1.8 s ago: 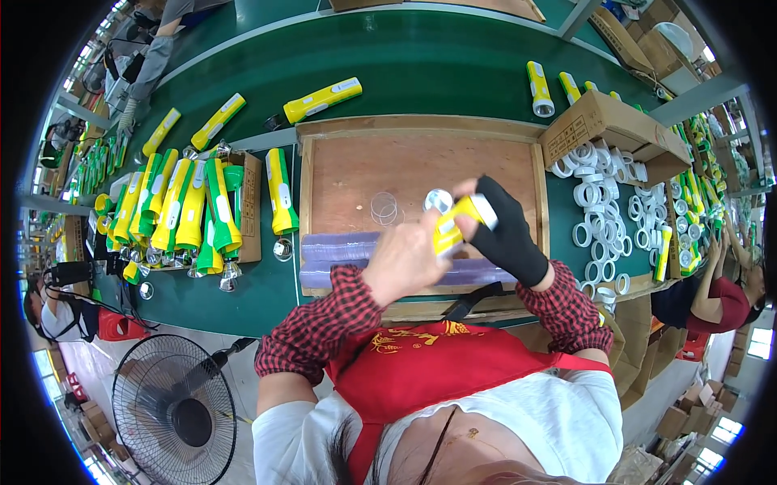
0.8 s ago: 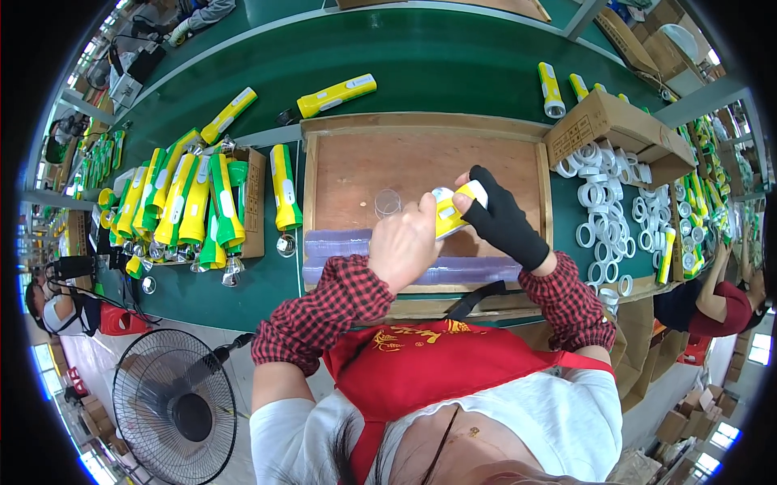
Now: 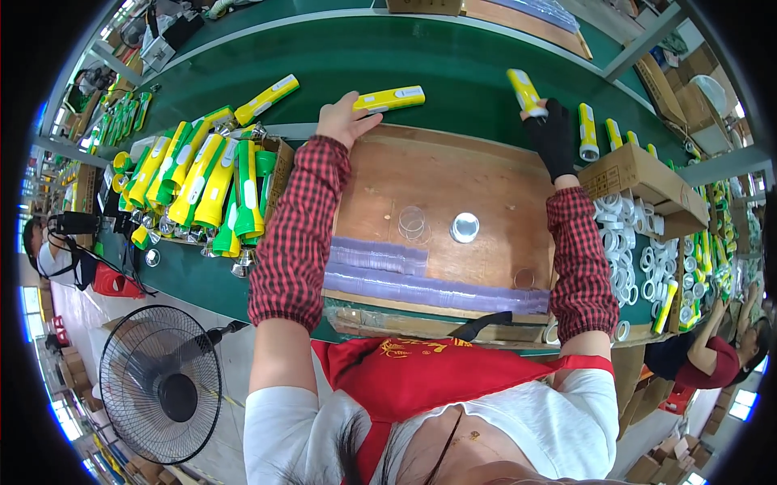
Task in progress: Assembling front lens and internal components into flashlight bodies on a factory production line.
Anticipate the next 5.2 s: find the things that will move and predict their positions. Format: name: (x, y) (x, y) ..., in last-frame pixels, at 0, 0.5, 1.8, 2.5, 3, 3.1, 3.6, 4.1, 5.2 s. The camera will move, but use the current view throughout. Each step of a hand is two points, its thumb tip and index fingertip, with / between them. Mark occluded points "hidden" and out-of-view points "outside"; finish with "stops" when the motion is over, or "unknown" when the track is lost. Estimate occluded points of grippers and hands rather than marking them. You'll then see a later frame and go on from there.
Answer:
yellow and green flashlight: (527, 96) (578, 140) stops
yellow and green flashlight: (386, 101) (436, 83) (441, 325) (449, 332) (441, 336) (439, 336) (438, 347) (472, 318) (454, 280)
white plastic bezel ring: (534, 113) hidden (582, 165) stops
white plastic bezel ring: hidden hidden hidden (594, 274) (450, 290) (449, 290) (449, 317) (501, 266) (490, 239)
clear round lens: hidden hidden (467, 226) (452, 292) hidden hidden hidden hidden hidden
left hand: (358, 93)/(351, 98) (436, 68)/(408, 51) (439, 275)/(449, 272) (461, 295)/(466, 290) (454, 303)/(461, 293) (451, 305)/(461, 296) (440, 294)/(466, 305) (472, 343)/(480, 323) (466, 310)/(466, 294)
right hand: (525, 114)/(542, 104) (514, 113)/(514, 115) (464, 266)/(468, 239) (585, 282)/(594, 275) (465, 303)/(451, 280) (464, 303)/(449, 284) (437, 334)/(447, 313) (486, 291)/(499, 260) (464, 247)/(463, 232)

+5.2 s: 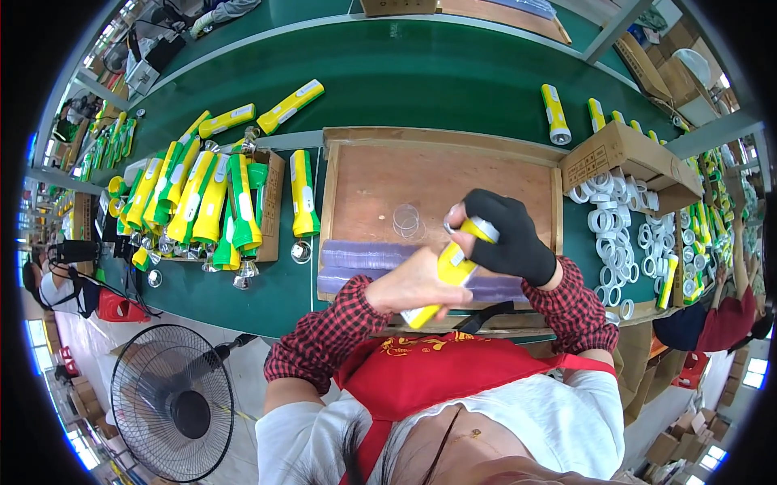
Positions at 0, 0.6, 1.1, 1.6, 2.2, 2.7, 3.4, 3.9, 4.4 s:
yellow and green flashlight: (450, 269) (453, 167) (515, 94) (546, 108) stops
yellow and green flashlight: (303, 194) (303, 194) (298, 188) (365, 194) (433, 309) (426, 310) (428, 311) (427, 311) (433, 315)
white plastic bezel ring: (483, 227) hidden hidden (550, 129) stops
clear round lens: hidden hidden hidden hidden hidden (459, 216) (463, 213) (465, 214) (437, 280)
left hand: (467, 299)/(465, 284) (424, 198)/(404, 159) (307, 222)/(315, 211) (377, 218)/(366, 164) (447, 265)/(456, 248) (440, 269)/(443, 263) (438, 269)/(445, 265) (435, 269)/(442, 264) (446, 282)/(447, 272)
right hand: (458, 237)/(455, 222) (501, 115)/(486, 126) (509, 112)/(514, 103) (435, 169)/(423, 160) (469, 289)/(449, 263) (463, 228)/(466, 207) (463, 229)/(467, 200) (467, 230)/(472, 201) (497, 271)/(500, 240)

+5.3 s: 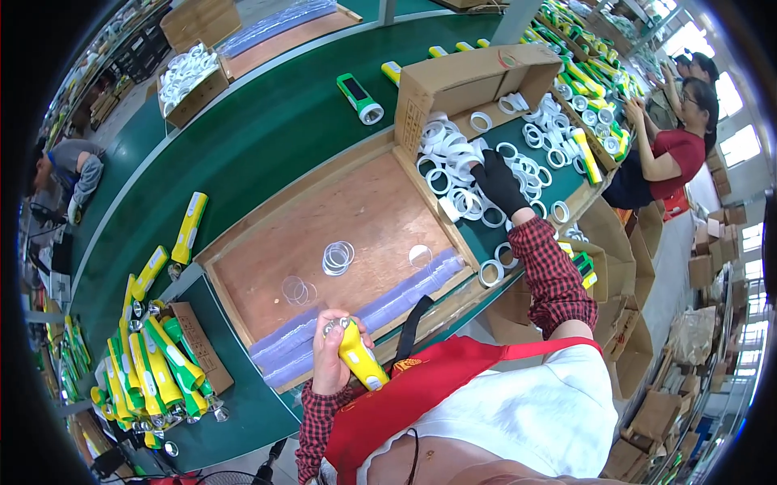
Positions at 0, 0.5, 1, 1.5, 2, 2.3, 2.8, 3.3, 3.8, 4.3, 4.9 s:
yellow and green flashlight: (357, 354) (358, 365) (355, 368) (361, 374) (349, 355) (349, 345) (351, 350) (348, 319) (315, 295) (303, 105) (309, 135)
yellow and green flashlight: (189, 227) (189, 227) (189, 227) (189, 227) (189, 227) (189, 227) (189, 227) (189, 227) (189, 227) (214, 204) (252, 237)
white plastic bezel ring: hidden (491, 180) (346, 308) (350, 348) (337, 304) (343, 288) (341, 297) (350, 278) (314, 248) (318, 203) (325, 150)
left hand: (339, 326)/(344, 316) (336, 331)/(343, 319) (350, 343)/(355, 324) (320, 331)/(369, 319) (370, 372)/(385, 342) (361, 346)/(384, 341) (371, 370)/(388, 342) (376, 329)/(370, 310) (343, 302)/(338, 289) (198, 220)/(210, 221) (232, 205)/(217, 193)
right hand: (471, 167)/(481, 153) (493, 186)/(495, 179) (349, 321)/(336, 295) (356, 364)/(341, 345) (352, 332)/(333, 297) (352, 312)/(339, 282) (358, 330)/(325, 290) (344, 309)/(328, 276) (313, 238)/(309, 248) (315, 120)/(314, 102) (264, 160)/(260, 175)

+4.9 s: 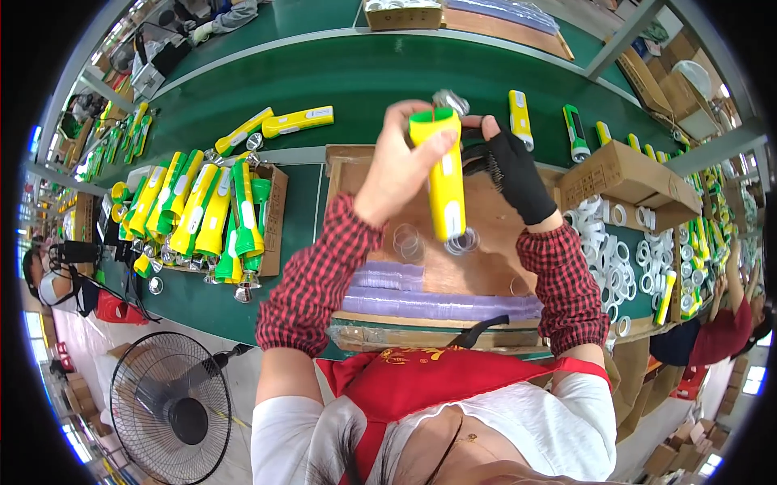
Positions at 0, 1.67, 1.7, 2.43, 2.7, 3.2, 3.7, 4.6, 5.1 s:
yellow and green flashlight: (442, 173) (448, 348) (447, 349) (429, 350) (431, 354) (467, 330) (460, 313) (464, 165) (523, 117)
yellow and green flashlight: (297, 121) (297, 121) (297, 121) (297, 121) (297, 121) (297, 121) (297, 121) (297, 121) (344, 109)
white plastic bezel ring: hidden (535, 245) (533, 244) (435, 314) (438, 324) (501, 284) (499, 272) hidden hidden
left hand: (446, 134)/(424, 112) (455, 312)/(461, 301) (454, 313)/(461, 302) (431, 321)/(452, 308) (419, 293)/(455, 305) (469, 357)/(473, 336) (465, 337)/(467, 314) (450, 188)/(417, 143) (316, 94)/(315, 102)
right hand: (487, 122)/(464, 128) (524, 261)/(529, 235) (535, 250)/(538, 225) (443, 325)/(438, 310) (430, 338)/(436, 318) (492, 302)/(500, 274) (476, 289)/(478, 253) (504, 133)/(495, 136) (509, 132)/(520, 109)

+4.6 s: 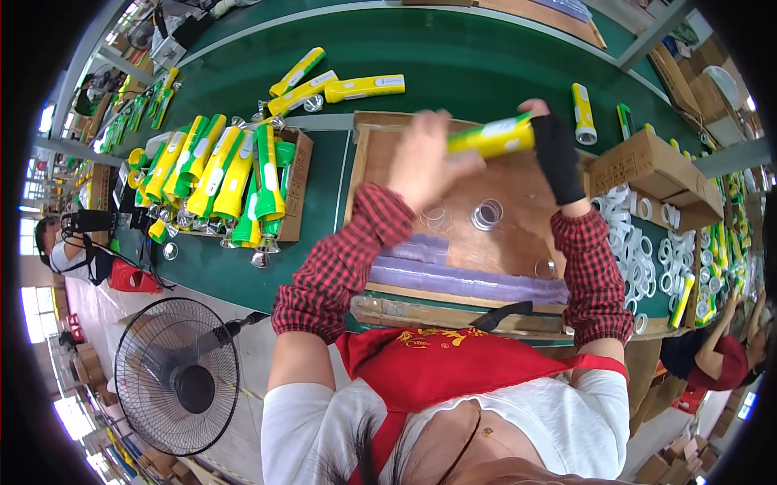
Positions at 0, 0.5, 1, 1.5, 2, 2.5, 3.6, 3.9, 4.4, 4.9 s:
yellow and green flashlight: (492, 138) (550, 97) (594, 120) stops
yellow and green flashlight: (364, 87) (366, 78) (480, 208) (460, 315) (456, 319) (466, 323) (472, 296) (495, 313) (486, 293) (483, 200)
white plastic bezel ring: hidden hidden hidden hidden hidden hidden (489, 256) (521, 262) (523, 253) (513, 169)
clear round lens: hidden hidden hidden hidden (486, 217) (460, 282) hidden hidden hidden hidden
left hand: (476, 162)/(443, 116) (338, 66)/(337, 74) (468, 172)/(460, 152) (471, 268)/(472, 264) (458, 268)/(465, 264) (470, 284)/(471, 274) (485, 298)/(470, 249) (486, 344)/(495, 328) (486, 324)/(488, 300) (483, 229)/(459, 200)
right hand: (533, 110)/(523, 113) (536, 112)/(548, 89) (481, 137)/(479, 117) (482, 269)/(474, 246) (482, 248)/(487, 223) (584, 254)/(598, 255) (478, 277)/(490, 254) (513, 285)/(524, 255) (498, 272)/(503, 234) (489, 169)/(494, 166)

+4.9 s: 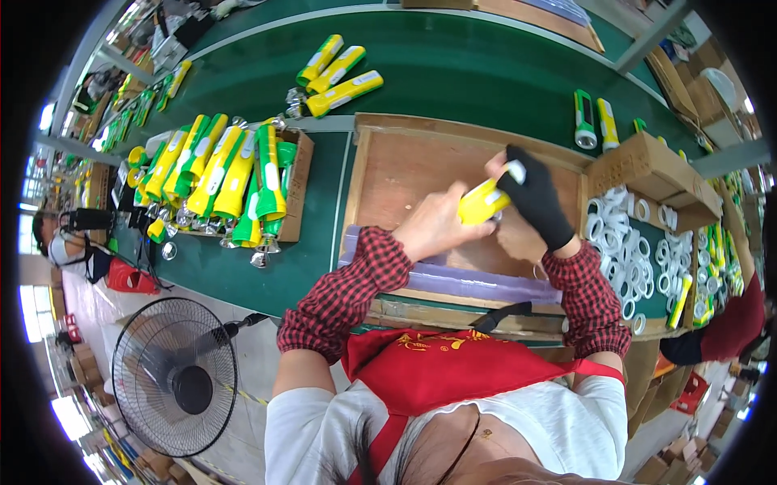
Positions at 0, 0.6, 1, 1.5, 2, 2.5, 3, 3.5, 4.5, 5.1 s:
yellow and green flashlight: (486, 200) (530, 90) (559, 110) stops
yellow and green flashlight: (344, 93) (350, 88) (420, 155) (483, 314) (470, 324) (487, 321) (478, 325) (468, 332) (510, 276) (506, 285)
white plastic bezel ring: (515, 171) (547, 148) (566, 134) stops
white plastic bezel ring: hidden hidden hidden hidden hidden hidden (597, 250) (465, 290) (516, 245) (533, 249)
clear round lens: hidden hidden hidden hidden (486, 213) (477, 274) (462, 279) hidden hidden hidden
left hand: (485, 229)/(461, 200) (323, 91)/(326, 100) (417, 125)/(394, 98) (486, 262)/(491, 253) (469, 270)/(473, 269) (475, 273)/(479, 269) (470, 281)/(472, 277) (472, 300)/(478, 283) (483, 286)/(474, 258) (490, 312)/(496, 287)
right hand: (491, 170)/(497, 167) (528, 123)/(528, 113) (470, 115)/(463, 109) (486, 278)/(479, 260) (486, 224)/(496, 203) (480, 294)/(478, 268) (590, 266)/(598, 247) (476, 298)/(466, 287) (501, 257)/(516, 230) (546, 261)/(511, 231)

